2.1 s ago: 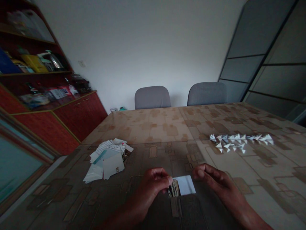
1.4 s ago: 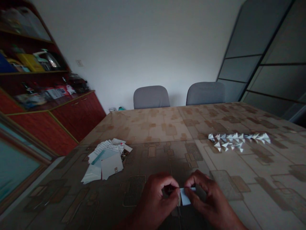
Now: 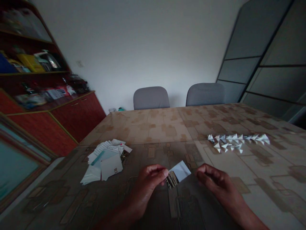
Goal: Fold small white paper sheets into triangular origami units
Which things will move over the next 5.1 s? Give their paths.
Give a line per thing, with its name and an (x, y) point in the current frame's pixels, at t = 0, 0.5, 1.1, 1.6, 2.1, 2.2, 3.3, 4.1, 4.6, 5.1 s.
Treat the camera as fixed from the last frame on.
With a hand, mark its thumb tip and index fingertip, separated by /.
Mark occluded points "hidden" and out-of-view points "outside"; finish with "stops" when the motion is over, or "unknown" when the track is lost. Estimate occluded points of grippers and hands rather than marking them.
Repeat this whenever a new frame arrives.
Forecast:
small white printed paper: (178, 175) (183, 179) (182, 180) (184, 186) (178, 180) (177, 180) (178, 187) (179, 186) (181, 191) (179, 185)
left hand: (169, 171)/(168, 176) (177, 178)/(174, 181) (179, 182)/(176, 185) (178, 180)/(177, 179) (177, 178)/(171, 176) (177, 179)/(170, 175) (175, 192)/(174, 193) (174, 194)/(177, 198) (174, 193)/(172, 196) (170, 190)/(173, 180)
right hand: (197, 172)/(199, 182) (190, 181)/(190, 190) (188, 184)/(188, 190) (187, 186)/(183, 193) (191, 183)/(187, 177) (188, 187)/(186, 185) (191, 196)/(180, 199) (198, 196)/(183, 193) (187, 190)/(190, 196) (186, 182)/(189, 187)

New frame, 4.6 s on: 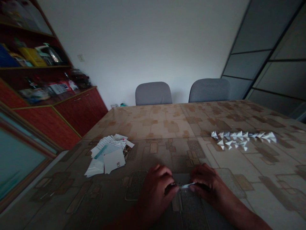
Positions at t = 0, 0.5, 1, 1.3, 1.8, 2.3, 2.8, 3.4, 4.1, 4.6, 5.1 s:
small white printed paper: (183, 186) (181, 180) (181, 180) (181, 180) (181, 180) stops
left hand: (176, 188)/(175, 190) (172, 185)/(175, 176) (186, 210)/(185, 193) (186, 209)/(185, 192) (186, 211)/(186, 191) (184, 210)/(186, 189) (181, 210)/(186, 190) (182, 209)/(187, 190) (176, 212)/(178, 191) (176, 207)/(177, 190) (176, 181)/(176, 183)
right hand: (189, 185)/(192, 191) (188, 177)/(191, 183) (188, 176)/(188, 179) (189, 176)/(189, 179) (189, 177)/(189, 179) (189, 176)/(190, 180) (191, 175)/(189, 175) (189, 181)/(189, 179) (185, 182)/(183, 169) (199, 179)/(190, 165) (192, 182)/(182, 177)

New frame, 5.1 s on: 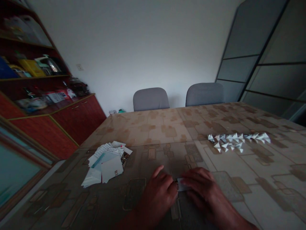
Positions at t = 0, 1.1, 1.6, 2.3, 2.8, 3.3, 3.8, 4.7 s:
small white printed paper: (181, 185) (182, 192) (185, 197) (181, 176) (189, 186) (188, 193) (189, 193) (186, 186)
left hand: (175, 187)/(175, 189) (168, 190)/(174, 193) (178, 194)/(180, 194) (174, 176)/(173, 181) (175, 186)/(176, 171) (175, 192)/(182, 182) (175, 187)/(176, 190) (172, 185)/(171, 182)
right hand: (191, 188)/(180, 183) (191, 184)/(191, 190) (191, 188)/(191, 194) (190, 184)/(189, 187) (194, 184)/(193, 189) (194, 189)/(196, 191) (195, 187)/(196, 192) (194, 191)/(193, 196)

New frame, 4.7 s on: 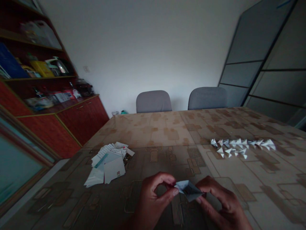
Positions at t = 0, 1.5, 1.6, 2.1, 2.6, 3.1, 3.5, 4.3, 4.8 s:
small white printed paper: (189, 190) (187, 195) (187, 196) (188, 198) (187, 195) (183, 203) (184, 205) (185, 196) (184, 201)
left hand: (175, 188)/(174, 185) (183, 206)/(185, 198) (180, 201)/(185, 198) (184, 200)/(182, 205) (182, 196)/(181, 198) (176, 201)/(182, 204) (178, 201)/(182, 207) (180, 195)/(180, 197) (175, 198)/(180, 201)
right hand: (197, 196)/(197, 201) (192, 195)/(193, 197) (192, 196)/(192, 190) (191, 194)/(192, 204) (189, 191)/(192, 201) (193, 199)/(190, 202) (192, 199)/(188, 203) (190, 191)/(189, 199) (186, 195)/(186, 200)

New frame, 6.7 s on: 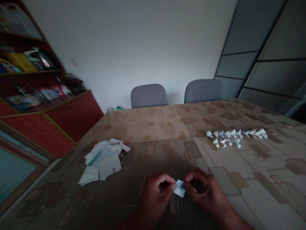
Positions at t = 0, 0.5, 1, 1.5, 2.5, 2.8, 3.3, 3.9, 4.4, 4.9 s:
small white printed paper: (180, 188) (175, 178) (181, 189) (180, 181) (179, 180) (178, 181) (178, 185) (178, 192) stops
left hand: (175, 184)/(177, 191) (173, 176)/(170, 179) (176, 186)/(178, 188) (176, 185)/(174, 184) (177, 178)/(175, 182) (176, 177)/(172, 181) (173, 182)/(176, 184) (180, 204)/(177, 199) (171, 197)/(173, 198) (171, 195)/(173, 197)
right hand: (187, 183)/(186, 187) (188, 176)/(185, 178) (185, 183)/(184, 189) (185, 185)/(189, 193) (190, 179)/(186, 176) (188, 187)/(183, 184) (188, 188)/(182, 188) (184, 193)/(182, 197) (185, 190)/(183, 195) (186, 190)/(183, 192)

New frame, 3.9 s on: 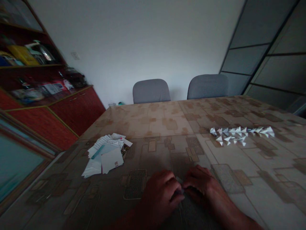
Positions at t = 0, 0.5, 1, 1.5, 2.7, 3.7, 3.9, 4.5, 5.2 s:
left hand: (181, 199)/(178, 194) (172, 191)/(174, 193) (172, 190)/(175, 192) (174, 190)/(176, 188) (186, 211)/(180, 197) (181, 209)/(178, 196) (181, 205)/(179, 194) (174, 192)/(176, 183) (175, 196)/(179, 186)
right hand: (185, 189)/(184, 193) (186, 186)/(185, 190) (187, 185)/(185, 187) (187, 185)/(185, 186) (190, 183)/(185, 180) (190, 181)/(183, 178) (190, 178)/(178, 173) (185, 183)/(184, 188) (181, 185)/(181, 189)

